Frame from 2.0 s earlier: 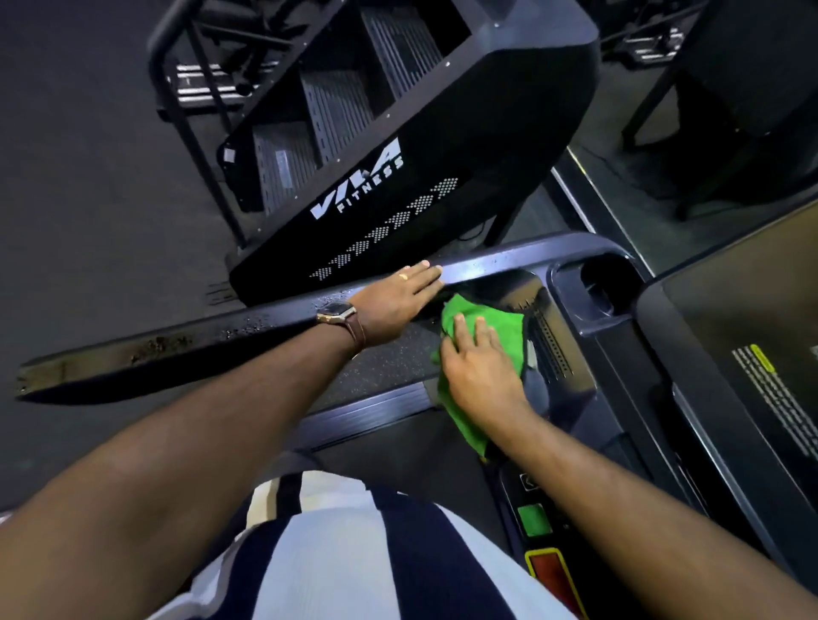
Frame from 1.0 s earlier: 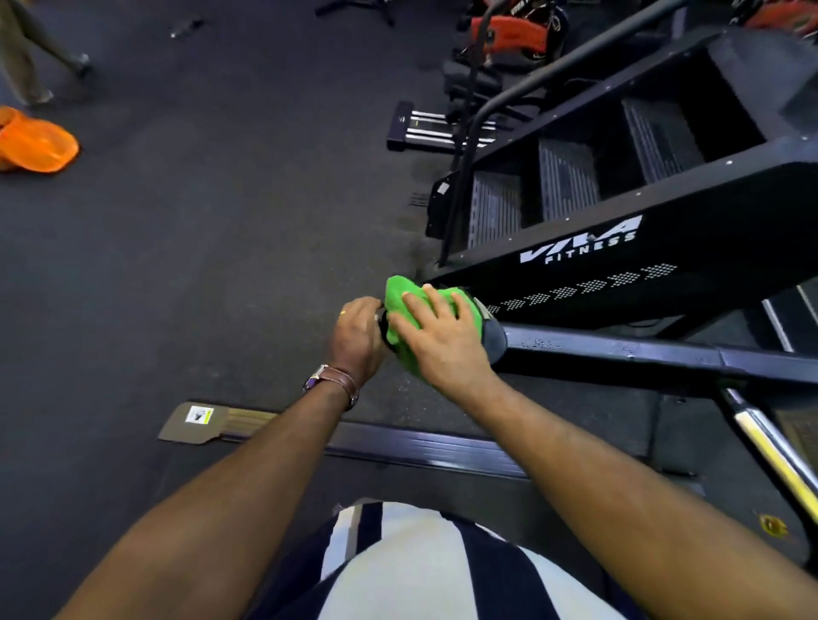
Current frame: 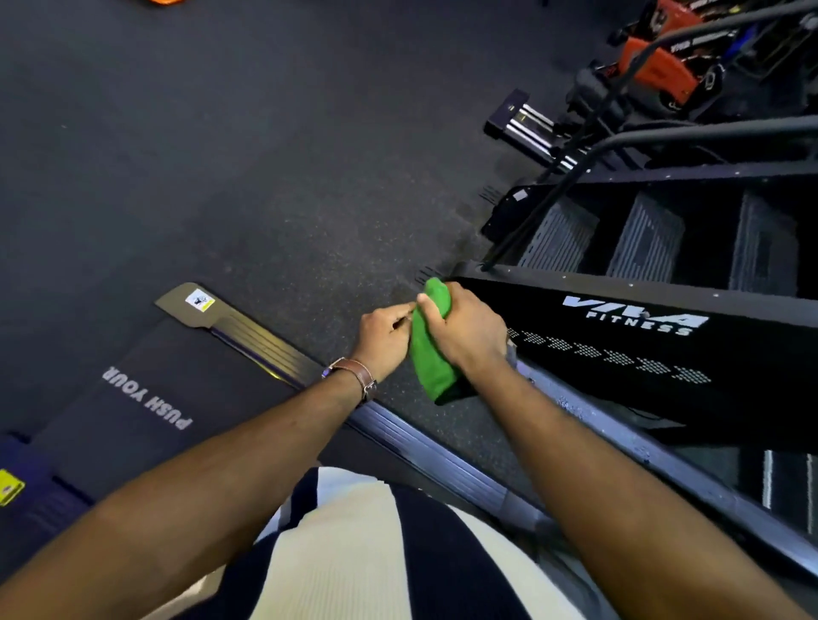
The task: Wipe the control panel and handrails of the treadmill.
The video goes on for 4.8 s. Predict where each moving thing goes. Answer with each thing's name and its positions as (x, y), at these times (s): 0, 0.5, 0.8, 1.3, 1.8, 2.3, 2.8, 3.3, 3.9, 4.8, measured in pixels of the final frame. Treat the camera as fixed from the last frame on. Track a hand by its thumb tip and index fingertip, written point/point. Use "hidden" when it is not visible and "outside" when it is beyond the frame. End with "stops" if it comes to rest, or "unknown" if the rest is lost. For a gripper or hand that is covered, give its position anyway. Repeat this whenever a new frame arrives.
green cleaning cloth: (444, 343) (451, 325) (456, 329) (454, 306) (448, 317) (433, 324) (459, 329) (468, 367) (453, 392) (472, 350)
left hand: (409, 318)/(419, 315) (412, 332)/(420, 330) (390, 311)/(420, 317) (420, 303)/(408, 296) (403, 297)/(407, 302) (392, 312)/(404, 310) (421, 310)/(432, 310) (427, 304)/(433, 303) (439, 310)/(445, 302) (438, 300)/(446, 304)
right hand: (422, 298)/(444, 300) (431, 359)/(419, 326) (450, 366)/(430, 325) (446, 294)/(448, 309) (433, 325)/(427, 308) (423, 342)/(409, 310) (440, 356)/(430, 315) (434, 365)/(456, 309) (485, 399)/(476, 378) (484, 333)/(514, 363)

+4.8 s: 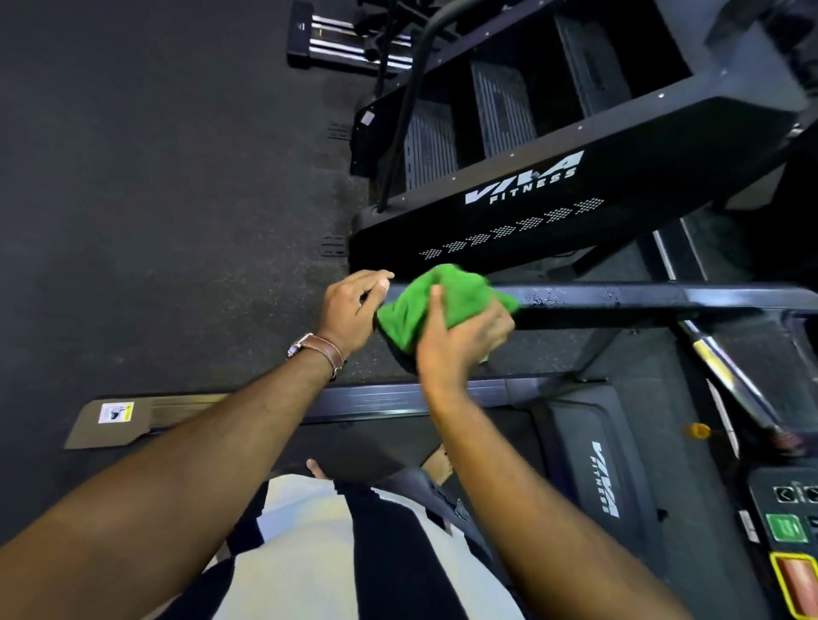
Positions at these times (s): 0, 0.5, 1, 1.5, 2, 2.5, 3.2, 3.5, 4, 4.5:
green cleaning cloth: (444, 307) (423, 299) (485, 298) (488, 303) (485, 310) (465, 278) (511, 292) (504, 299) (506, 322) (469, 342)
left hand: (384, 281)/(391, 277) (378, 285)/(384, 293) (434, 298)/(433, 294) (437, 289)/(434, 276) (448, 278)/(426, 293) (446, 275)/(425, 285) stops
right hand: (448, 287)/(484, 295) (407, 266)/(424, 267) (462, 277)/(471, 276) (466, 304)/(473, 280) (468, 276)/(464, 277) (461, 281)/(465, 295) (486, 314)/(490, 279) (461, 323)/(491, 286) (494, 295)/(529, 314) (497, 323)/(507, 328)

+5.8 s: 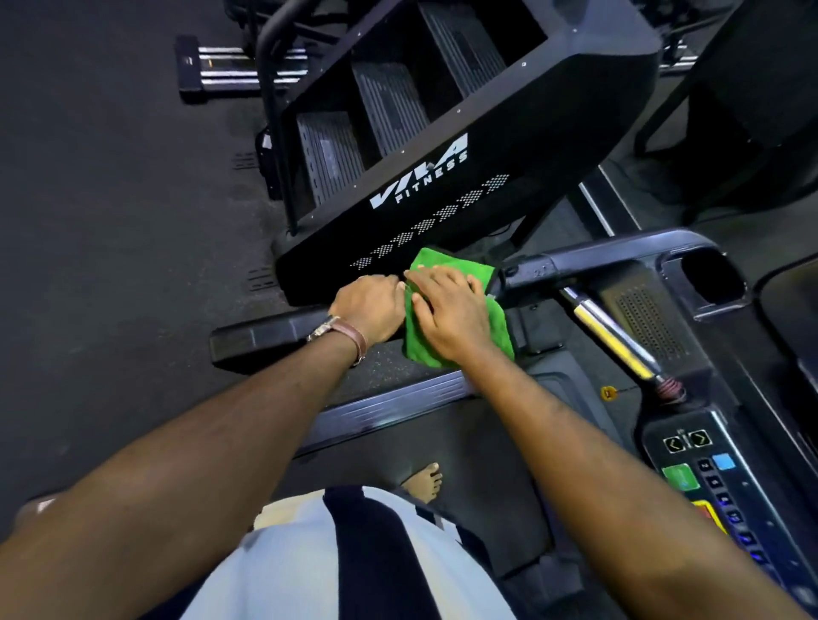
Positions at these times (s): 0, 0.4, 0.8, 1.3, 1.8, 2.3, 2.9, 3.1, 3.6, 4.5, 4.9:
green cleaning cloth: (454, 308) (433, 301) (437, 278) (456, 300) (472, 299) (443, 316) (425, 328) (442, 333) (482, 295) (512, 289) (498, 268)
left hand: (401, 284)/(391, 297) (400, 282)/(388, 296) (396, 286)/(385, 298) (400, 283)/(385, 297) (402, 280)/(388, 297) (424, 273)/(405, 291) (433, 277)/(409, 295) (435, 278)/(412, 298) (430, 276)/(407, 294) (471, 258)/(449, 275) (471, 259)/(448, 276)
right hand: (413, 296)/(411, 276) (395, 264)/(415, 273) (424, 274)/(436, 284) (414, 277)/(417, 284) (450, 327)/(447, 296) (446, 298)/(475, 299) (443, 313)/(467, 301) (478, 316)/(477, 307) (481, 283)/(485, 272) (480, 248)/(494, 255) (481, 277)/(484, 283)

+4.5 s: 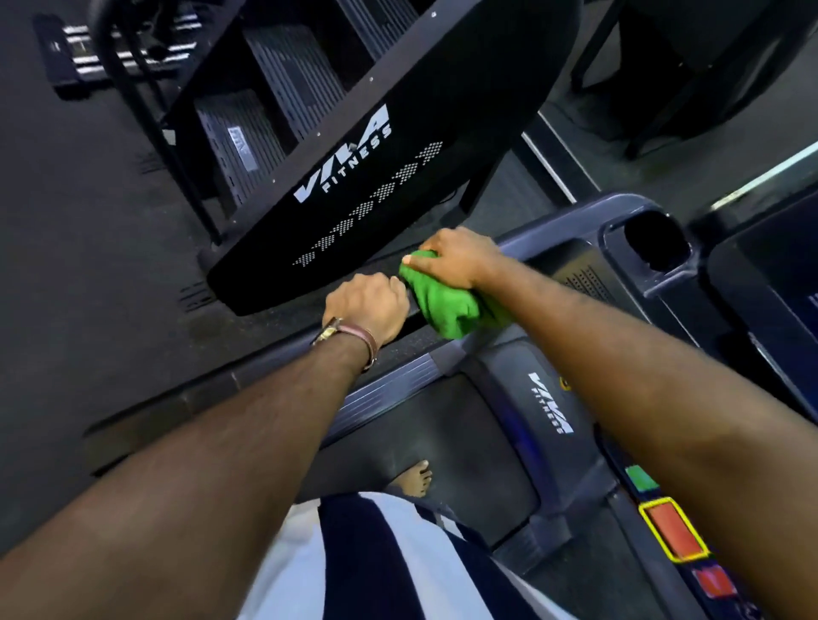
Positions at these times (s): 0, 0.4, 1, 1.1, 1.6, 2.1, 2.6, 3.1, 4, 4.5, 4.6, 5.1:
green cleaning cloth: (450, 297) (431, 274) (464, 289) (470, 281) (435, 329) (432, 338) (451, 320) (493, 268) (537, 256) (545, 251) (536, 244) (538, 252)
left hand: (395, 274)/(377, 294) (395, 275)/(375, 294) (400, 277)/(379, 295) (399, 276)/(379, 296) (398, 277)/(379, 294) (396, 278)/(379, 292) (400, 276)/(384, 292) (399, 274)/(382, 291) (485, 238)/(467, 252) (479, 237)/(462, 254) (479, 236)/(462, 254) (467, 245)/(459, 252)
right hand: (406, 257)/(425, 258) (414, 287)/(419, 293) (413, 271)/(432, 261) (429, 275)/(441, 259) (474, 298)/(453, 298) (469, 305)/(445, 300) (459, 300)/(468, 287) (467, 239)/(472, 244) (527, 206)/(536, 214) (539, 204)/(547, 208) (522, 209)/(525, 213) (510, 218)/(520, 221)

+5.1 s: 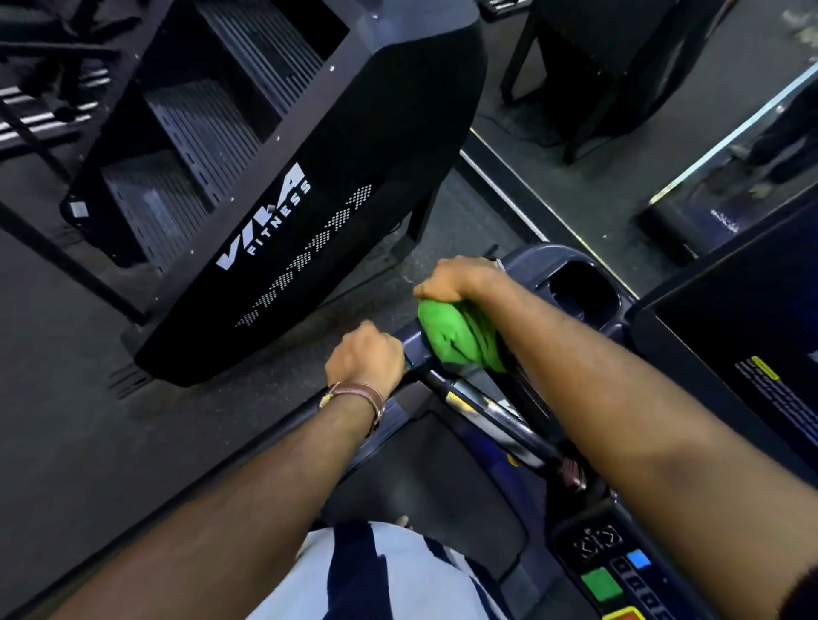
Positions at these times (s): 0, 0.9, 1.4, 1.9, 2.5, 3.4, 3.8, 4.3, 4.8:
green cleaning cloth: (460, 326) (466, 331) (538, 366) (489, 335) (501, 307) (538, 288) (515, 323) (542, 280) (557, 306)
left hand: (377, 338)/(374, 341) (417, 313)/(399, 330) (482, 297)/(448, 302) (460, 265)/(442, 294) (458, 288)/(448, 300) (494, 276)/(463, 287) (481, 262)/(459, 285) (492, 261)/(466, 285) (492, 261)/(470, 284)
right hand: (422, 297)/(438, 292) (442, 315)/(451, 293) (540, 378)/(531, 361) (484, 279)/(481, 280) (530, 259)/(526, 253) (549, 246)/(545, 248) (492, 283)/(488, 277) (554, 248)/(565, 250) (601, 284)/(596, 280)

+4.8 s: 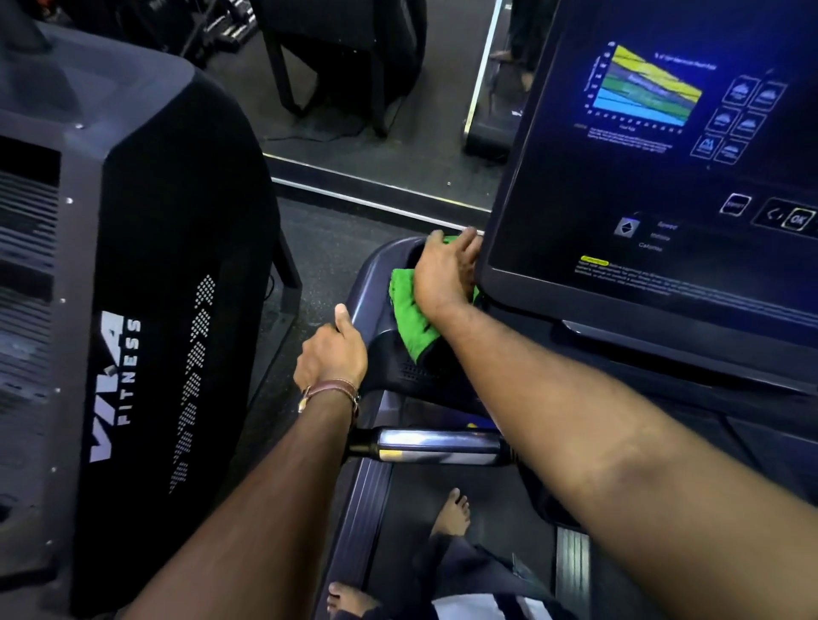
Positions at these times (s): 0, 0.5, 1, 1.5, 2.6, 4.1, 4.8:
green cleaning cloth: (426, 298) (426, 322) (444, 254) (437, 284) (417, 299) (417, 326) (406, 338)
left hand: (338, 305)/(338, 331) (346, 304)/(340, 332) (343, 306)/(342, 334) (345, 305)/(339, 333) (356, 308)/(339, 333) stops
right hand: (446, 258)/(441, 255) (404, 283)/(407, 270) (418, 288)/(417, 289) (404, 273)/(416, 278) (415, 278)/(423, 275) (414, 319)/(408, 317) (407, 279)/(412, 273)

